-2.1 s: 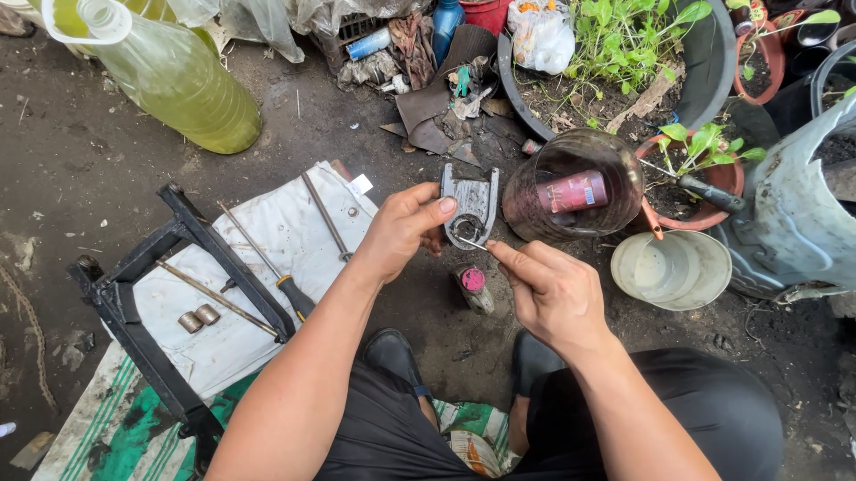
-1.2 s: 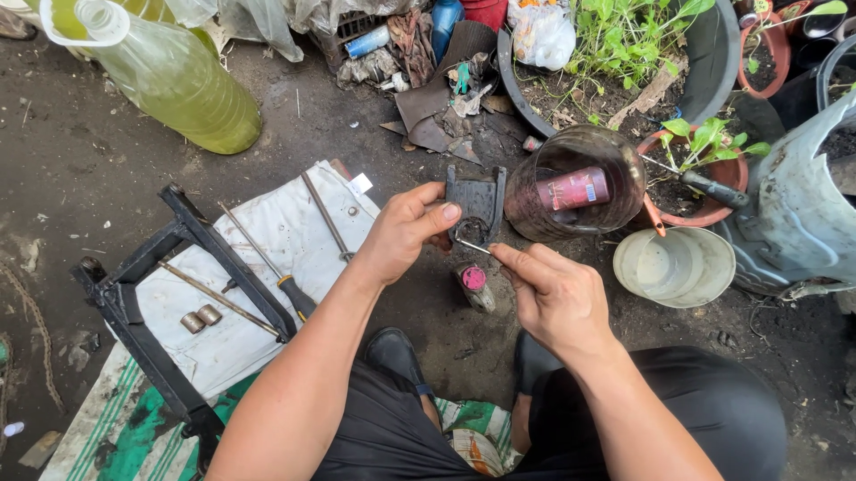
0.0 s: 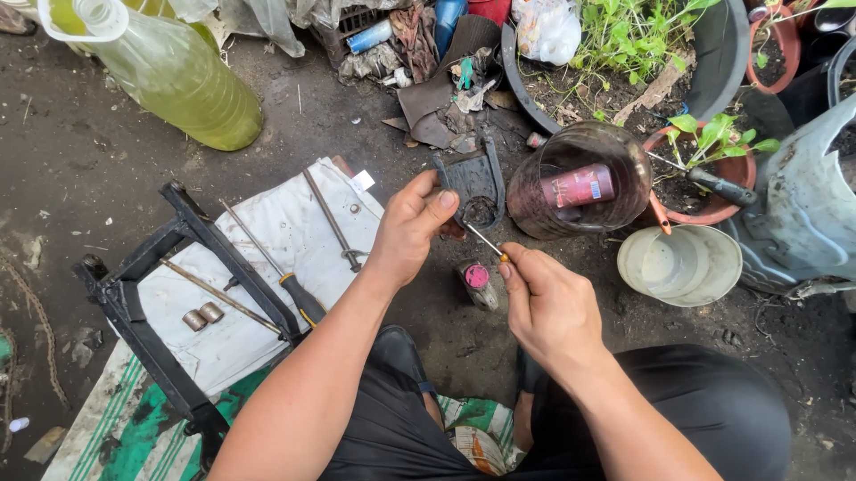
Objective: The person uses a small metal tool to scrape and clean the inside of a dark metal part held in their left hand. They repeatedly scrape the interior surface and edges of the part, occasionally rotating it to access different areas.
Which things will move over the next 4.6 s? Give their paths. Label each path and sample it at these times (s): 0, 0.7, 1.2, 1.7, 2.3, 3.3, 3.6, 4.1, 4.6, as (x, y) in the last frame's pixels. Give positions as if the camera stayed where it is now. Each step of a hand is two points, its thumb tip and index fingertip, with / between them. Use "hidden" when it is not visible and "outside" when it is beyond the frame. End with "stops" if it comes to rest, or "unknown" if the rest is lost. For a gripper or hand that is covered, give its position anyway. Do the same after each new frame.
dark U-shaped metal part: (472, 183) (464, 178) (458, 179) (464, 185) (464, 188) (471, 203) (477, 210) (494, 246) (484, 233)
small bent scraper with orange handle: (494, 249) (504, 230) (515, 223) (520, 227) (523, 231) (527, 239) (522, 242) (522, 246) (530, 252)
left hand: (452, 192)/(463, 181) (465, 203)/(453, 193) (462, 195)/(449, 193) (459, 193)/(456, 203) (464, 206)/(458, 200) (461, 211)/(459, 210) (468, 217)/(466, 216) (478, 235)/(481, 244) (469, 226)/(472, 233)
right hand: (505, 264)/(497, 247) (514, 245)/(509, 230) (528, 237)/(508, 239) (533, 242)/(513, 248) (541, 243)/(522, 263) (547, 252)/(531, 264) (544, 254)/(532, 260) (544, 258)/(529, 263) (554, 263)/(539, 273)

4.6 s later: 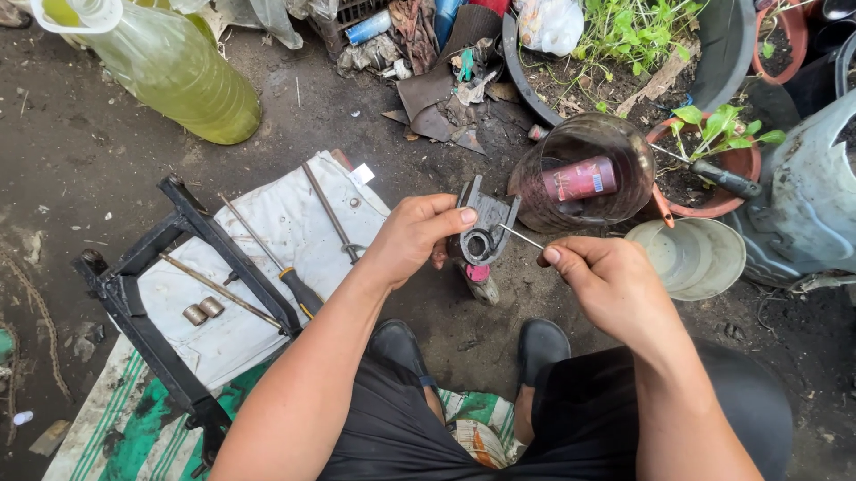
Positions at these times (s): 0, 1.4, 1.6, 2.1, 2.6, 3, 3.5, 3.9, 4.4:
dark U-shaped metal part: (486, 223) (494, 238) (497, 246) (480, 217) (476, 195) (480, 190) (480, 186) (477, 180) (466, 176)
small bent scraper with orange handle: (532, 242) (521, 251) (516, 258) (517, 259) (501, 263) (508, 258) stops
left hand: (470, 216)/(473, 223) (480, 225)/(482, 236) (480, 228)/(486, 241) (463, 213)/(479, 202) (455, 210)/(470, 185) (465, 213)/(469, 177) (474, 207)/(472, 185) (469, 206)/(467, 168) (449, 193)/(454, 158)
right hand: (556, 253)/(542, 263) (547, 261)/(532, 264) (541, 267)/(527, 271) (539, 275)/(524, 268) (515, 282)/(503, 266) (527, 276)/(517, 260) (526, 276)/(519, 256) (519, 271)/(512, 251) (519, 266)/(510, 249)

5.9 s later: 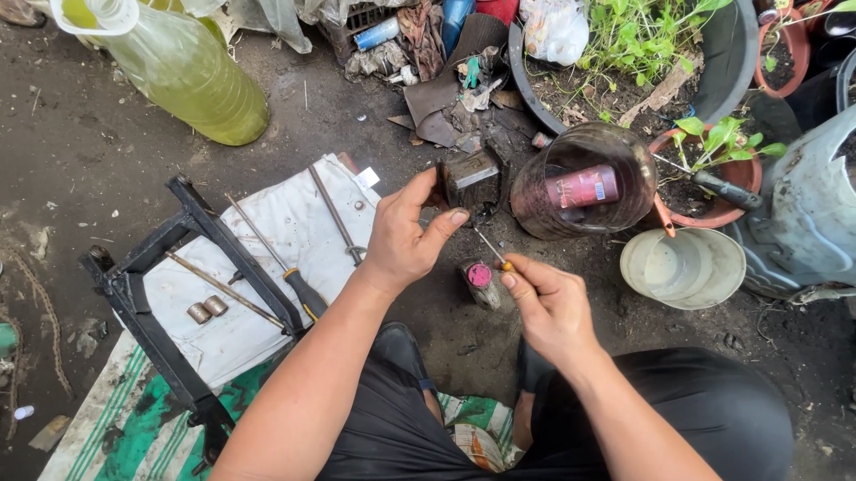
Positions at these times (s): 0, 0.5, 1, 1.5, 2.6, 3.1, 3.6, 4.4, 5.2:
small bent scraper with orange handle: (499, 257) (506, 248) (518, 232) (514, 235) (517, 237) (526, 237) (521, 232) (518, 225) (526, 225)
left hand: (460, 208)/(456, 177) (463, 212)/(456, 182) (463, 208)/(456, 183) (465, 207)/(454, 184) (459, 205)/(454, 192) (479, 215)/(465, 189) (464, 202)/(457, 189) (471, 197)/(463, 199) (471, 192)/(461, 188)
right hand: (505, 277)/(501, 261) (511, 262)/(507, 248) (527, 244)/(524, 234) (525, 250)/(513, 243) (525, 254)/(520, 242) (537, 252)/(520, 259) (532, 252)/(519, 250) (520, 244)/(521, 227) (529, 244)/(521, 240)

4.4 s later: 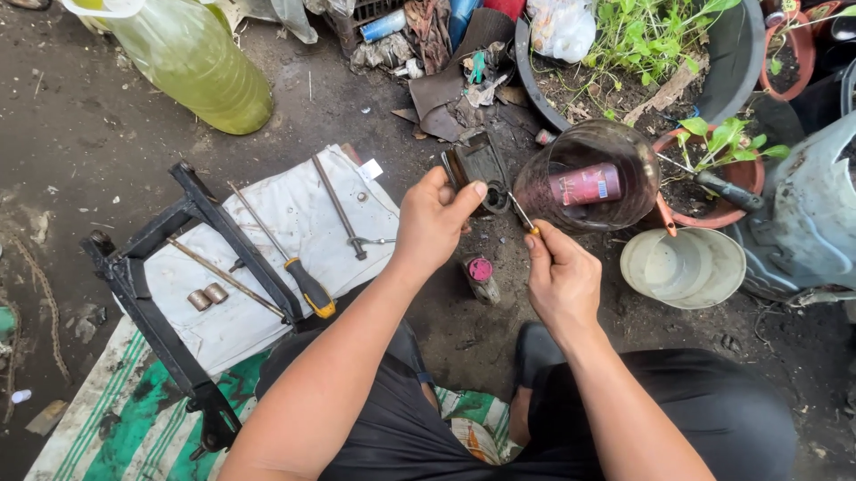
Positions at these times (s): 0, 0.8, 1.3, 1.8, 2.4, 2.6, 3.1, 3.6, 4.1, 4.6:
dark U-shaped metal part: (476, 171) (476, 168) (483, 175) (482, 175) (484, 175) (487, 178) (498, 181) (487, 182) stops
small bent scraper with orange handle: (527, 220) (535, 220) (537, 223) (544, 219) (537, 226) (541, 228) (547, 234) (549, 232) stops
left hand: (481, 191)/(472, 193) (481, 186)/(471, 182) (481, 191)/(477, 194) (480, 189)/(475, 191) (493, 205)/(474, 195) (498, 210)/(476, 205) (511, 215)/(490, 206) (499, 204)/(479, 204) (503, 208)/(477, 204) (503, 211)/(487, 211)
right hand: (529, 239)/(531, 222) (538, 239)/(530, 235) (542, 242)/(531, 235) (552, 236)/(532, 236) (542, 245)/(532, 242) (544, 244)/(537, 236) (554, 251)/(537, 250) (555, 253)/(547, 245) (552, 246)/(538, 244) (548, 246)/(540, 239)

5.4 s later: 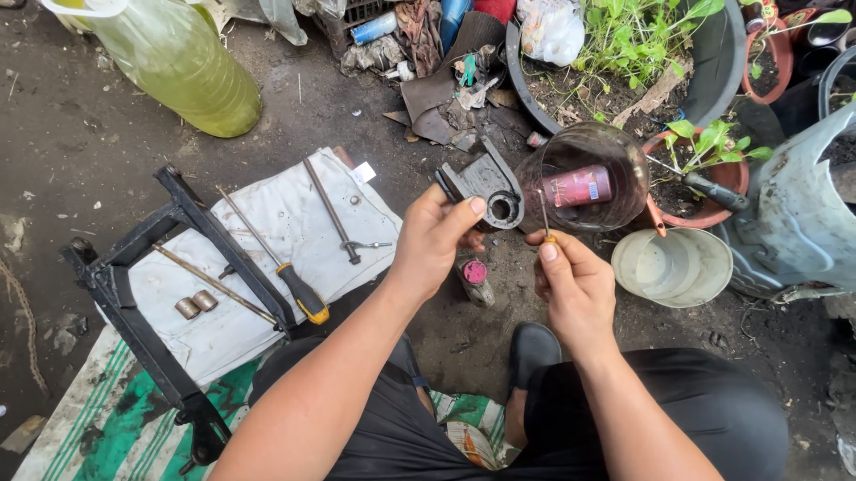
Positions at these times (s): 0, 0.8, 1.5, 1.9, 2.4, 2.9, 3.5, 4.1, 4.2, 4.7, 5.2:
dark U-shaped metal part: (483, 186) (473, 187) (472, 181) (473, 183) (477, 184) (476, 185) (472, 184) (476, 174) (486, 179) (466, 159) (471, 165)
small bent scraper with orange handle: (546, 224) (538, 228) (536, 227) (537, 225) (541, 229) (542, 227) (540, 232) (561, 219) (585, 206) (545, 178) (512, 192)
left hand: (484, 202)/(478, 202) (476, 198)/(473, 202) (480, 203)/(470, 199) (483, 202)/(471, 200) (482, 204)/(471, 207) (483, 205)/(472, 207) (483, 216)/(469, 205) (482, 206)/(461, 189) (481, 204)/(470, 181) (477, 195)/(457, 181) (479, 201)/(463, 187)
right hand: (548, 245)/(530, 239) (551, 239)/(546, 220) (541, 247)/(537, 238) (544, 247)/(538, 238) (553, 245)/(537, 247) (545, 247)/(537, 241) (548, 257)/(545, 244) (562, 248)/(558, 223) (578, 241)/(577, 207) (544, 223)/(556, 178) (520, 233)/(522, 190)

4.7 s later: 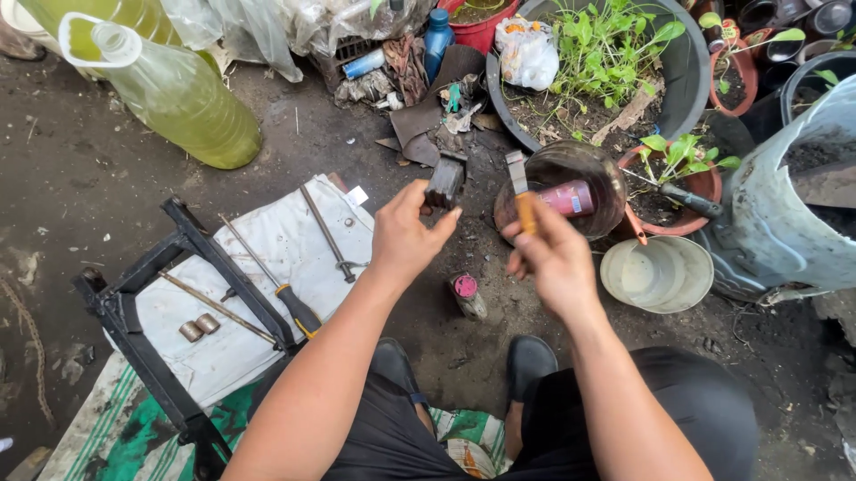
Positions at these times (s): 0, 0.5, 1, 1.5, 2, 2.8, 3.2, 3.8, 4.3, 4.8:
dark U-shaped metal part: (447, 180) (452, 186) (448, 192) (464, 207) (453, 197) (463, 207) (464, 209) (465, 213) (468, 221) (458, 213)
small bent scraper with orange handle: (523, 195) (494, 209) (516, 210) (498, 222) (489, 239) (496, 228) (489, 250) (488, 254) (492, 241) (488, 262)
left hand: (459, 214)/(440, 201) (462, 219)/(446, 207) (448, 210)/(443, 200) (465, 229)/(457, 207) (459, 221)/(451, 205) (466, 231)/(460, 210) (467, 231)/(462, 212) (465, 236)/(462, 218) (467, 242)/(466, 222) (456, 235)/(455, 215)
right hand: (525, 237)/(534, 195) (503, 248)/(503, 207) (534, 233)/(519, 226) (524, 237)/(501, 249) (511, 258)/(489, 275) (516, 251)/(494, 270) (508, 271)/(488, 292) (509, 274)/(489, 298) (513, 262)/(492, 282) (510, 281)/(492, 303)

